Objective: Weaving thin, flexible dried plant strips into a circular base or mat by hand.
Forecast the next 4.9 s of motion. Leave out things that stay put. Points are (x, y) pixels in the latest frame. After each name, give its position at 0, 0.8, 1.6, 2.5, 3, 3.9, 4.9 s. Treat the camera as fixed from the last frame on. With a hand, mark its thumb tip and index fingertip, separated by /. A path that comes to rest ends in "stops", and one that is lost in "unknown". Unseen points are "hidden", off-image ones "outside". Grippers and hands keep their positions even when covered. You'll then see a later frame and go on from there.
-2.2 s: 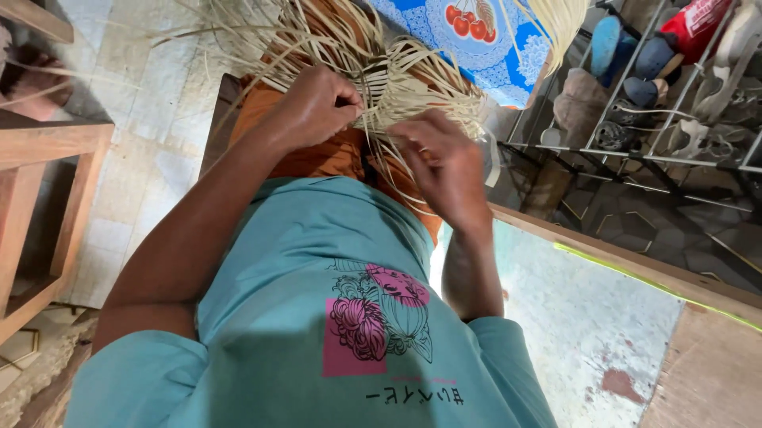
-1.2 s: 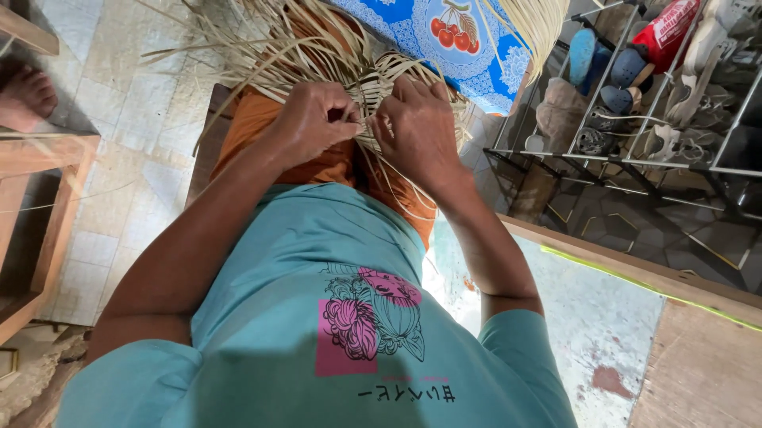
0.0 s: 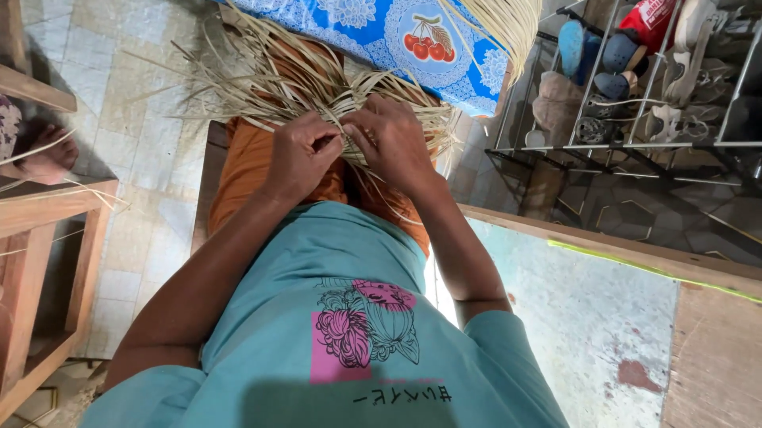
right hand: (344, 127)/(343, 125) (343, 132)/(348, 135) (349, 116)/(352, 122) (352, 164)/(356, 163) (355, 155)/(361, 154) (335, 109)/(337, 120) (365, 149)/(372, 160)

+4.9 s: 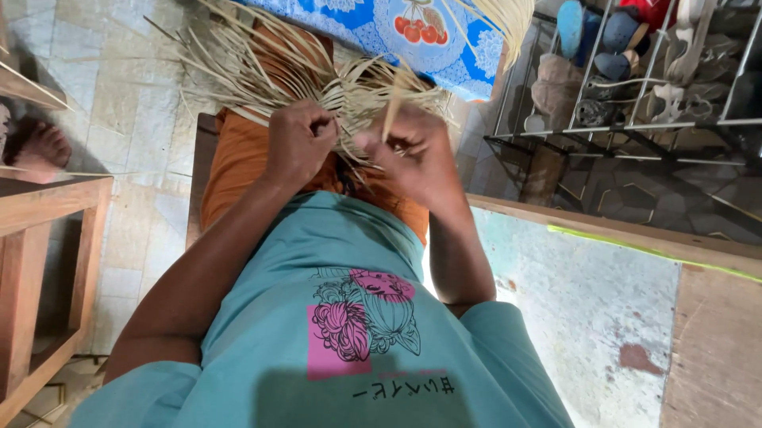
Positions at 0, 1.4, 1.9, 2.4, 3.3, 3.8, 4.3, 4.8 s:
left hand: (330, 121)/(333, 129) (331, 115)/(327, 129) (332, 117)/(334, 117) (325, 116)/(318, 132) (327, 108)/(325, 136) (339, 113)/(321, 106) (342, 113)/(330, 109) (341, 110)/(337, 116)
right hand: (351, 138)/(360, 150) (354, 114)/(356, 108) (340, 124)/(348, 121) (336, 99)/(335, 95) (378, 132)/(338, 145) (348, 118)/(349, 105) (342, 117)/(336, 104) (310, 119)/(314, 119)

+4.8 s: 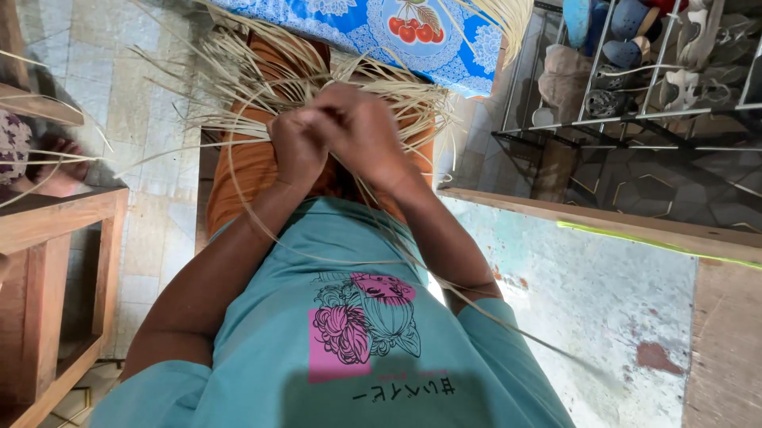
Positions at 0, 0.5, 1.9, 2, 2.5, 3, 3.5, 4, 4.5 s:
woven mat of dried plant strips: (333, 95) (342, 106) (323, 111) (322, 111) (325, 115) (325, 117) (322, 119) stops
left hand: (337, 111)/(334, 118) (340, 112)/(340, 129) (317, 132)/(313, 132) (304, 115)/(302, 112) (314, 128)/(314, 136) (311, 132)/(313, 132) (313, 142)/(317, 143) (317, 153)/(321, 148) (327, 158)/(323, 153)
right hand: (303, 122)/(308, 122) (203, 203)/(190, 194) (322, 137)/(332, 154) (323, 139)/(335, 160) (319, 147)/(331, 167) (329, 150)/(328, 157) (341, 160)/(331, 153) (331, 161)/(319, 167) (322, 131)/(325, 130)

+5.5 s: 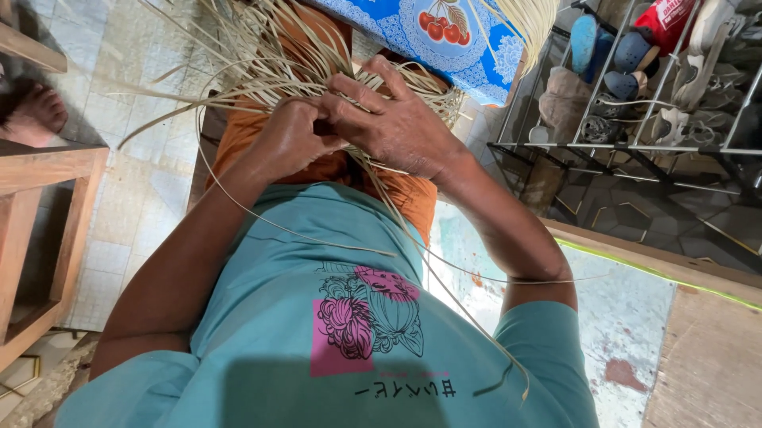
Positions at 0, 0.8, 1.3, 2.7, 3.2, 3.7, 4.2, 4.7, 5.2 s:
left hand: (346, 140)/(343, 131) (341, 124)/(340, 133) (342, 119)/(341, 126) (342, 117)/(343, 128) (348, 123)/(343, 136) (343, 124)/(343, 132) (345, 123)/(342, 129) stops
right hand: (345, 131)/(325, 113) (423, 88)/(441, 107) (344, 116)/(338, 115) (354, 146)/(356, 147) (341, 97)/(337, 112) (351, 103)/(355, 107) (353, 113)/(350, 103) (356, 147)/(362, 154) (359, 146)/(368, 150)

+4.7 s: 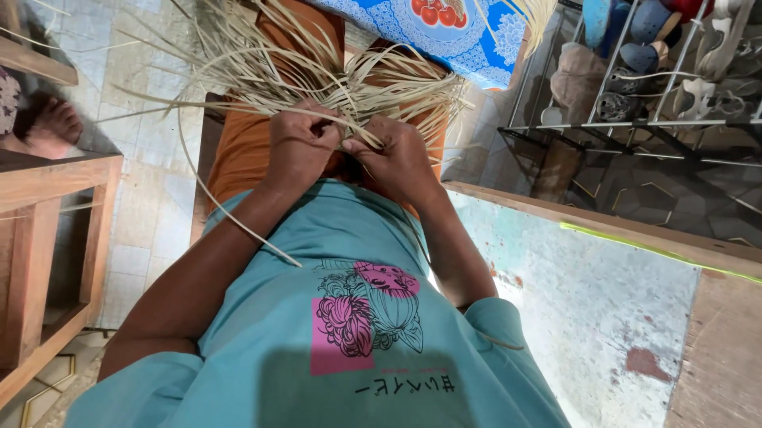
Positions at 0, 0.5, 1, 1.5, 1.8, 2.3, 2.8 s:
left hand: (338, 115)/(340, 116) (338, 112)/(338, 123) (341, 117)/(336, 128) (341, 119)/(334, 130) (340, 119)/(335, 128) (338, 123)/(334, 131) (341, 123)/(335, 135)
right hand: (347, 142)/(355, 149) (353, 141)/(363, 145) (351, 136)/(354, 134) (344, 106)/(343, 107) (355, 100)/(379, 99) (353, 94)/(361, 105) (345, 83)/(362, 99)

